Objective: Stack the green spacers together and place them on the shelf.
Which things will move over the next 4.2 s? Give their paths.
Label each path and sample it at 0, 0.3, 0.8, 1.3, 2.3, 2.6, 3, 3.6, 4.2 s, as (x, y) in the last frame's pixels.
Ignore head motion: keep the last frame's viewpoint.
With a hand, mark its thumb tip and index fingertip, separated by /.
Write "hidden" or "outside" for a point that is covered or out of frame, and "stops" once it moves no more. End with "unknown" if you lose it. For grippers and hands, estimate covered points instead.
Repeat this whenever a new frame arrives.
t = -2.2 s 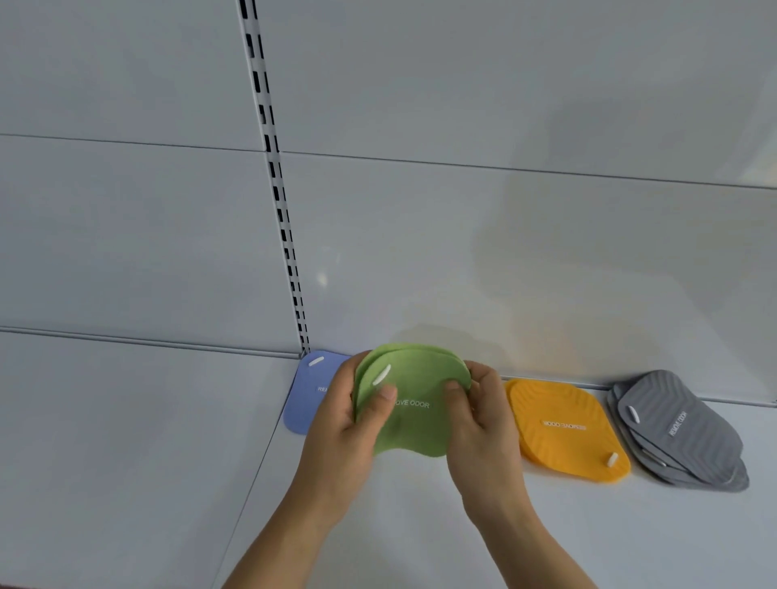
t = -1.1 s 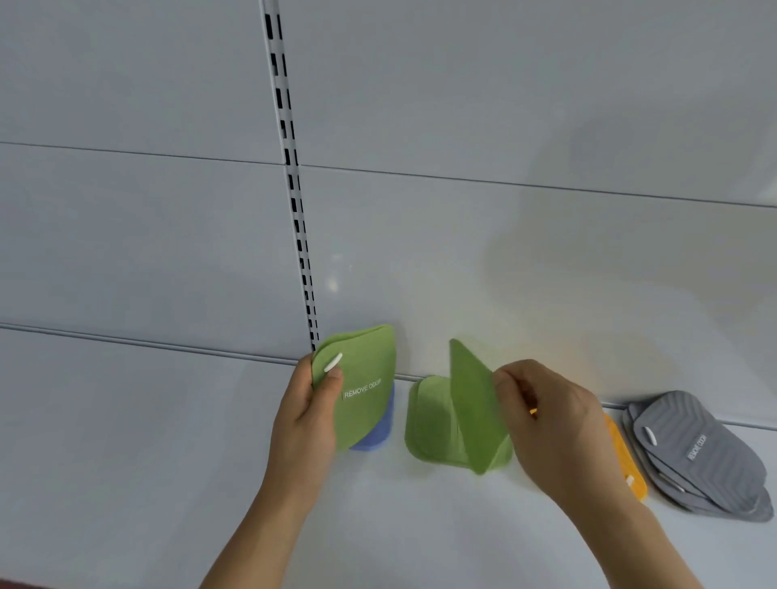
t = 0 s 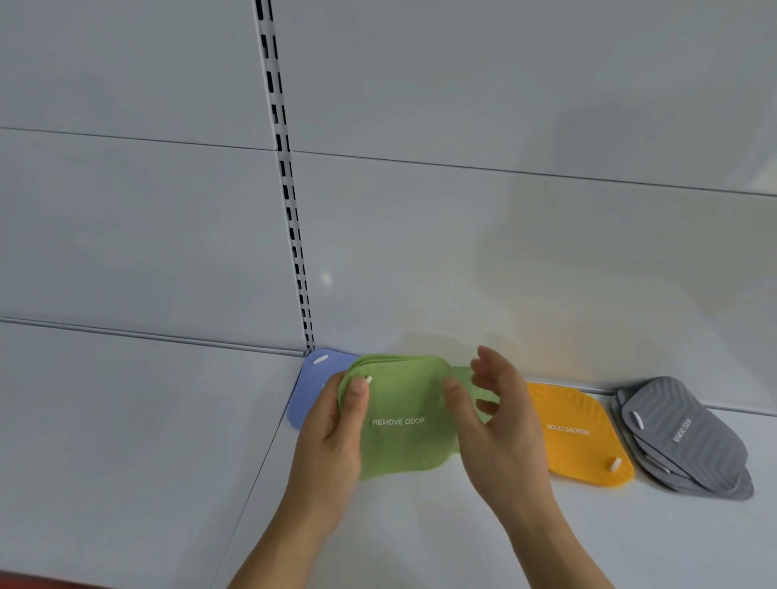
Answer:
stack of green spacers: (398, 414) (422, 418) (398, 417) (350, 407) (406, 432) (400, 435) (336, 415) (331, 393) (416, 431)
green spacer: (471, 391) (471, 391) (471, 391) (455, 406) (417, 440) hidden hidden hidden hidden
green spacer: hidden hidden hidden hidden hidden (457, 416) (457, 416) (447, 408) (437, 443)
left hand: (358, 377)/(382, 377) (390, 396)/(404, 393) (384, 410)/(385, 399) (332, 389)/(339, 363) (379, 382)/(414, 385) (376, 388)/(391, 392) (301, 370)/(322, 363) (295, 351)/(315, 349) (400, 390)/(432, 389)
right hand: (452, 384)/(469, 356) (450, 428)/(443, 402) (488, 420)/(464, 389) (486, 387)/(478, 369) (417, 402)/(405, 377) (453, 374)/(458, 350) (451, 407)/(476, 396) (481, 385)/(461, 381) (429, 409)/(437, 389)

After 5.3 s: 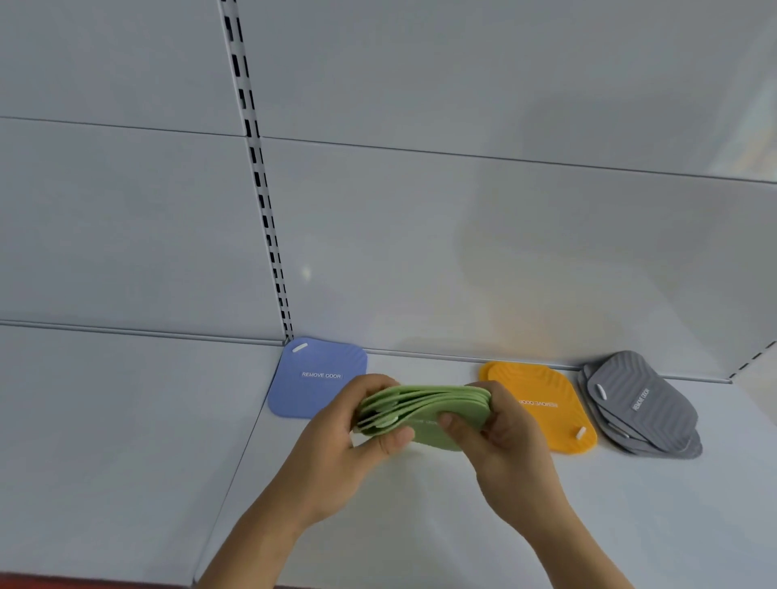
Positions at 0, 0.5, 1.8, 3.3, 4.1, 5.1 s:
stack of green spacers: (425, 414) (421, 427) (439, 413) (444, 408) (441, 388) (419, 385)
left hand: (411, 432)/(404, 398) (399, 431)/(398, 401) (409, 433)/(413, 406) (410, 416)/(410, 399) (404, 395)/(407, 388) (375, 389)/(377, 371)
right hand: (445, 418)/(452, 409) (439, 436)/(443, 409) (451, 450)/(449, 413) (468, 436)/(468, 411) (469, 416)/(467, 403) (455, 395)/(455, 378)

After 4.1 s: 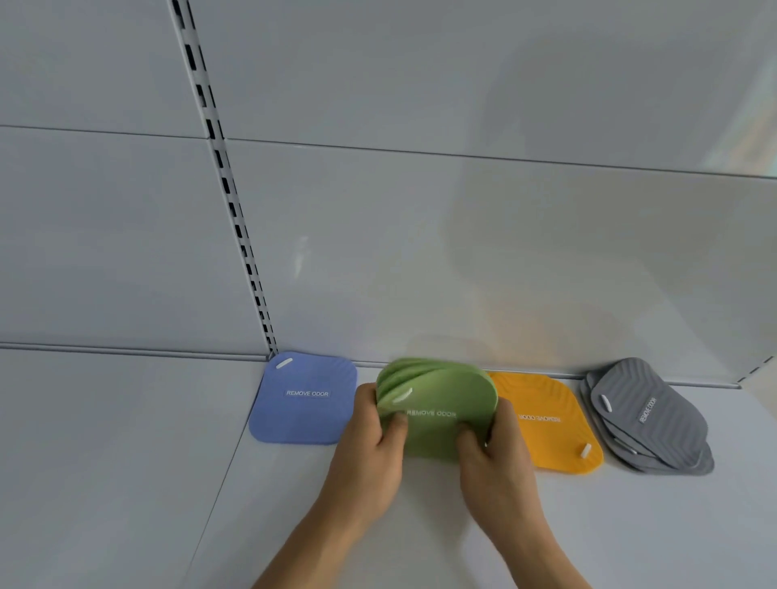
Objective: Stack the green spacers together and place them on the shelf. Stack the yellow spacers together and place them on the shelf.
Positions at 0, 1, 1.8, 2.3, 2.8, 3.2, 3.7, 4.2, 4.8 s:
stack of green spacers: (436, 407) (412, 399) stops
stack of yellow spacers: (544, 420) (544, 420) (544, 420) (544, 420) (544, 420) (544, 420) (547, 424) (614, 453) (492, 429)
left hand: (396, 415)/(398, 408) (365, 405)/(367, 385) (404, 447)/(396, 428) (400, 446)/(395, 425) (482, 458)/(473, 444) (542, 475)/(521, 475) (532, 463)/(525, 460) (581, 403)/(564, 405) (456, 427)/(464, 416)
right hand: (466, 436)/(464, 423) (451, 410)/(451, 391) (427, 448)/(432, 415) (430, 445)/(430, 418) (541, 460)/(556, 446) (567, 466)/(580, 465) (564, 436)/(568, 427) (629, 393)/(631, 357) (556, 447)/(575, 436)

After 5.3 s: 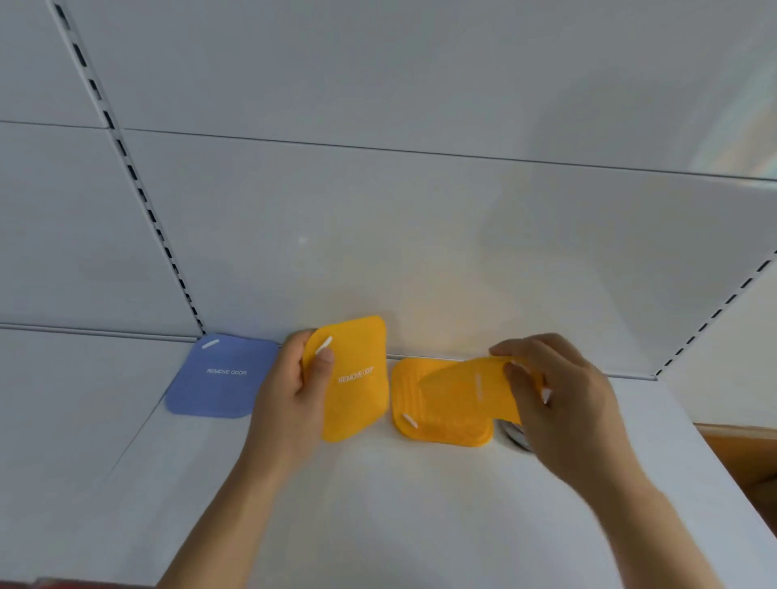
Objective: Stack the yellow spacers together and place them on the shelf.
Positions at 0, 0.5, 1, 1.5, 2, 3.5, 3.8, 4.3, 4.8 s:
stack of yellow spacers: (348, 378) (421, 421) (418, 425) (397, 423) (340, 407) (392, 387) (335, 388) (334, 398) (384, 396)
yellow spacer: (478, 389) (442, 428) (432, 436) hidden hidden hidden hidden hidden hidden
yellow spacer: (435, 408) (435, 408) (435, 408) (435, 408) (437, 397) (394, 393) hidden hidden hidden
yellow spacer: hidden hidden hidden hidden hidden (433, 405) (433, 405) (468, 356) (382, 408)
left hand: (326, 348)/(331, 343) (411, 377)/(429, 362) (401, 381)/(427, 369) (374, 371)/(383, 379) (306, 353)/(319, 352) (361, 359)/(376, 356) (294, 352)/(311, 347) (291, 349)/(305, 342) (342, 358)/(364, 358)
right hand: (517, 375)/(494, 360) (435, 392)/(432, 346) (426, 399)/(428, 387) (446, 382)/(452, 360) (412, 433)/(415, 423) (443, 390)/(425, 384) (411, 440)/(427, 403) (501, 356)/(487, 369) (373, 465)/(379, 473)

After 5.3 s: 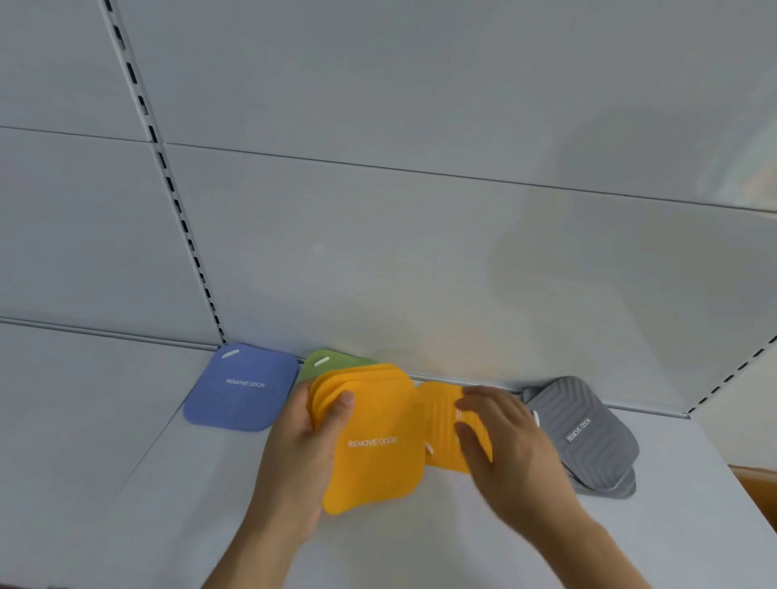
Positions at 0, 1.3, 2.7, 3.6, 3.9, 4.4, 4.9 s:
stack of yellow spacers: (368, 438) (423, 404) (451, 446) (459, 451) (461, 446) (463, 457) (455, 449)
left hand: (356, 381)/(352, 370) (408, 384)/(419, 369) (427, 447)/(421, 415) (428, 447)/(436, 433) (435, 454)/(430, 437) (433, 457)/(443, 435) (426, 461)/(438, 433)
right hand: (462, 428)/(458, 410) (467, 416)/(473, 399) (465, 482)/(474, 459) (468, 479)/(494, 480) (461, 471)/(482, 456) (488, 486)/(484, 459) (487, 491)/(478, 458)

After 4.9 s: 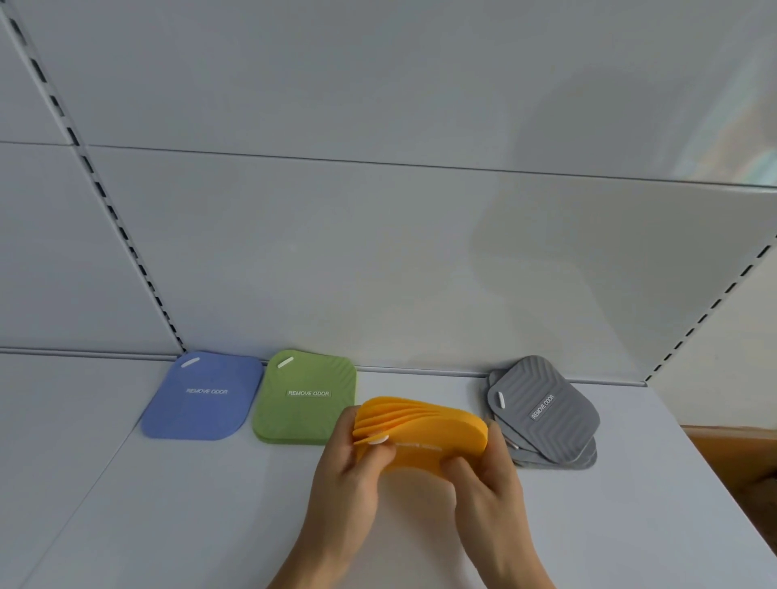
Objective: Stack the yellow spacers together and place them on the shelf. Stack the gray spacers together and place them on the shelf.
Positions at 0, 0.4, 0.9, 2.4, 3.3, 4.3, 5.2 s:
stack of yellow spacers: (420, 437) (420, 435) (418, 419) (411, 399) (409, 399) (456, 401) (456, 401)
gray spacer: (543, 407) (543, 407) (543, 407) (543, 407) (543, 407) (555, 409) (524, 431)
left hand: (390, 452)/(402, 423) (393, 444)/(399, 425) (383, 426)/(388, 400) (378, 415)/(375, 401) (401, 450)/(393, 426) (528, 443)/(508, 447) (478, 403)/(476, 388)
right hand: (453, 475)/(444, 444) (461, 471)/(463, 461) (455, 456)/(452, 453) (458, 426)/(457, 421) (434, 450)/(438, 430) (564, 411)/(570, 378) (572, 411)/(587, 422)

